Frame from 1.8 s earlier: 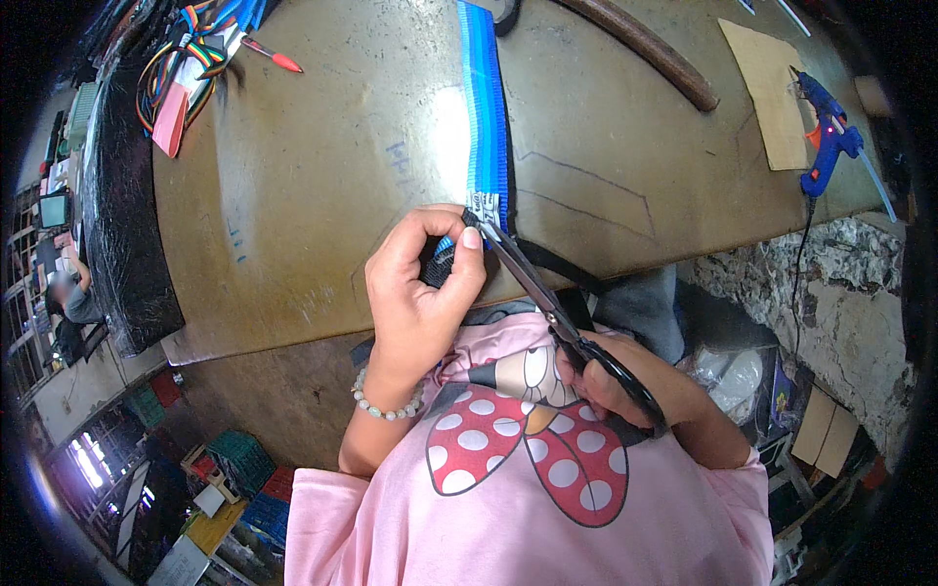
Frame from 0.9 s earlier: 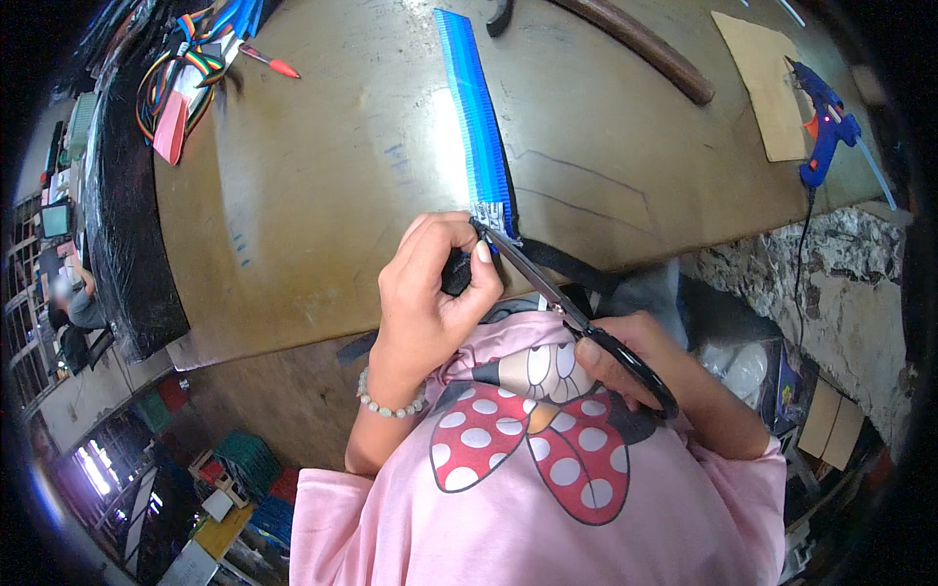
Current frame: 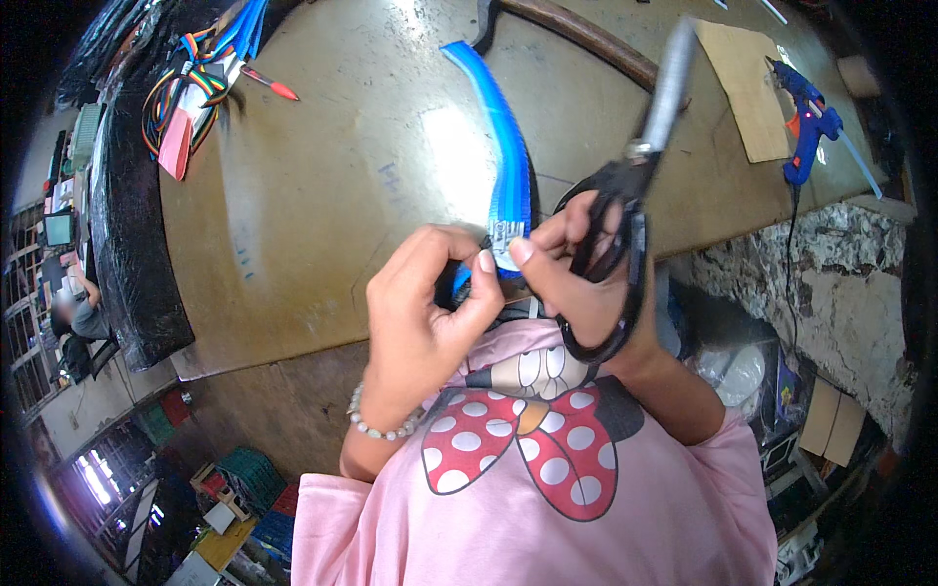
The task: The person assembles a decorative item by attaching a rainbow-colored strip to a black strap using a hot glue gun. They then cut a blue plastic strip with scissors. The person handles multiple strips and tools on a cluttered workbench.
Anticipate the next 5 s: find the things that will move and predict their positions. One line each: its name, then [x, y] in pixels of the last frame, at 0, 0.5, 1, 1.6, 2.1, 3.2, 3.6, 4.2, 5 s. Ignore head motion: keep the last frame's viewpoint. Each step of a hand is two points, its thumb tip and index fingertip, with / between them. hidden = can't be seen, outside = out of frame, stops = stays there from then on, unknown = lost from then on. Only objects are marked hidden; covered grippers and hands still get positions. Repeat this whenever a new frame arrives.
large black-handled scissors: [636, 164] [562, 317] [570, 317] [580, 318] [714, 198] [588, 316] [590, 319] [606, 322] [635, 153]
blue striped strip with label and black strap: [506, 237] [507, 212] [508, 212] [512, 225] [532, 246] [535, 222] [533, 221] [537, 231] [542, 234]
left hand: [486, 262]/[469, 260] [493, 237]/[483, 235] [497, 238]/[486, 235] [502, 248]/[494, 242] [516, 265]/[507, 260] [520, 244]/[510, 241] [518, 245]/[508, 241] [520, 256]/[514, 243] [526, 280]/[505, 274]
right hand: [516, 248]/[550, 233] [556, 380]/[566, 365] [561, 365]/[581, 363] [565, 358]/[598, 372] [601, 281]/[625, 277] [583, 383]/[594, 369] [589, 380]/[598, 368] [599, 371]/[612, 376] [546, 261]/[574, 234]

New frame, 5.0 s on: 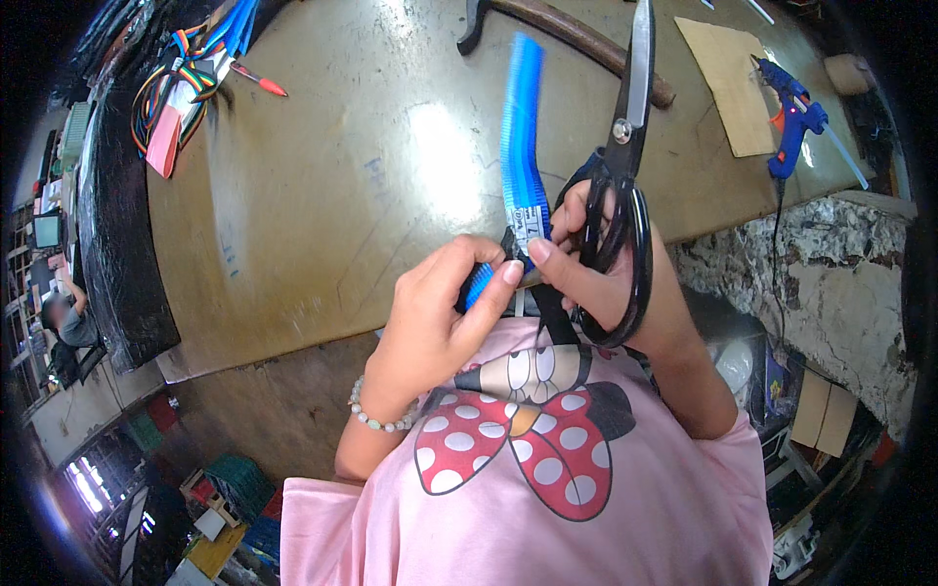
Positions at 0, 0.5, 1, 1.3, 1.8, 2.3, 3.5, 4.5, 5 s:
large black-handled scissors: [620, 146] [599, 154] [634, 266] [621, 248] [622, 243] [619, 240] [609, 124] [614, 276] [613, 273]
blue striped strip with label and black strap: [528, 227] [517, 251] [494, 215] [499, 218] [502, 220] [503, 220] [522, 217] [506, 231] [506, 232]
left hand: [512, 274]/[491, 268] [504, 296]/[483, 294] [467, 244]/[449, 247] [477, 240]/[453, 240] [490, 234]/[455, 230] [489, 234]/[459, 231] [493, 254]/[471, 243] [480, 241]/[477, 230] [481, 242]/[474, 232]
right hand: [532, 253]/[560, 227] [529, 265]/[559, 249] [653, 321]/[679, 244] [663, 303]/[688, 235] [663, 294]/[702, 239] [661, 292]/[704, 238] [531, 260]/[576, 220] [636, 340]/[681, 290] [644, 315]/[681, 288]

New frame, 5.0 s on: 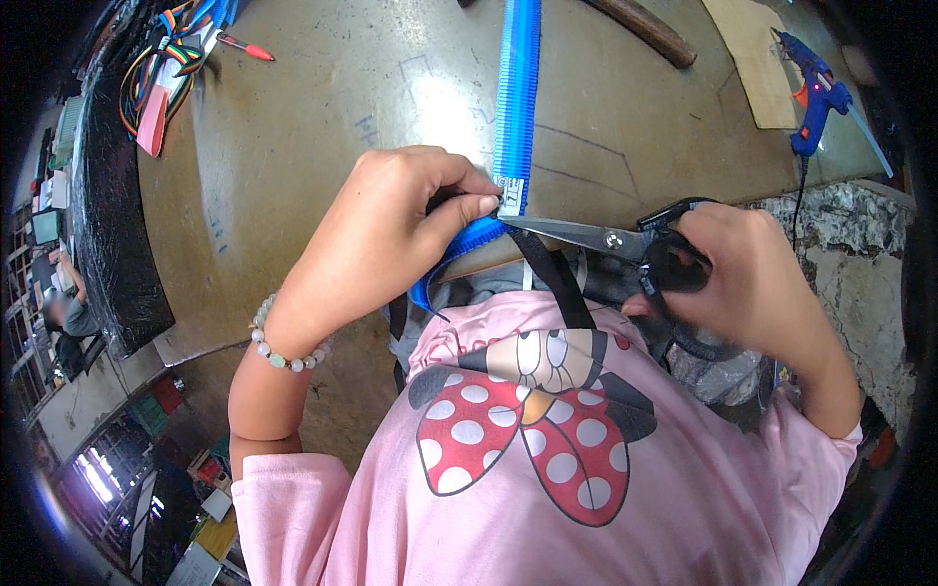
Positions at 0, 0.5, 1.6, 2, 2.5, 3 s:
large black-handled scissors: [629, 243] [624, 244] [643, 223] [647, 102] [674, 110] [565, 278]
blue striped strip with label and black strap: [511, 195] [511, 195] [510, 205] [536, 202] [468, 166] [466, 160]
left hand: [484, 205]/[476, 195] [484, 202]/[475, 192] [477, 201]/[479, 191] [496, 240]/[481, 222] [448, 190]/[431, 188] [443, 186]/[420, 190]
right hand: [662, 291]/[702, 263] [658, 295]/[702, 257] [662, 278]/[700, 241] [539, 249]/[589, 212] [659, 180]/[602, 218] [625, 280]/[596, 362]

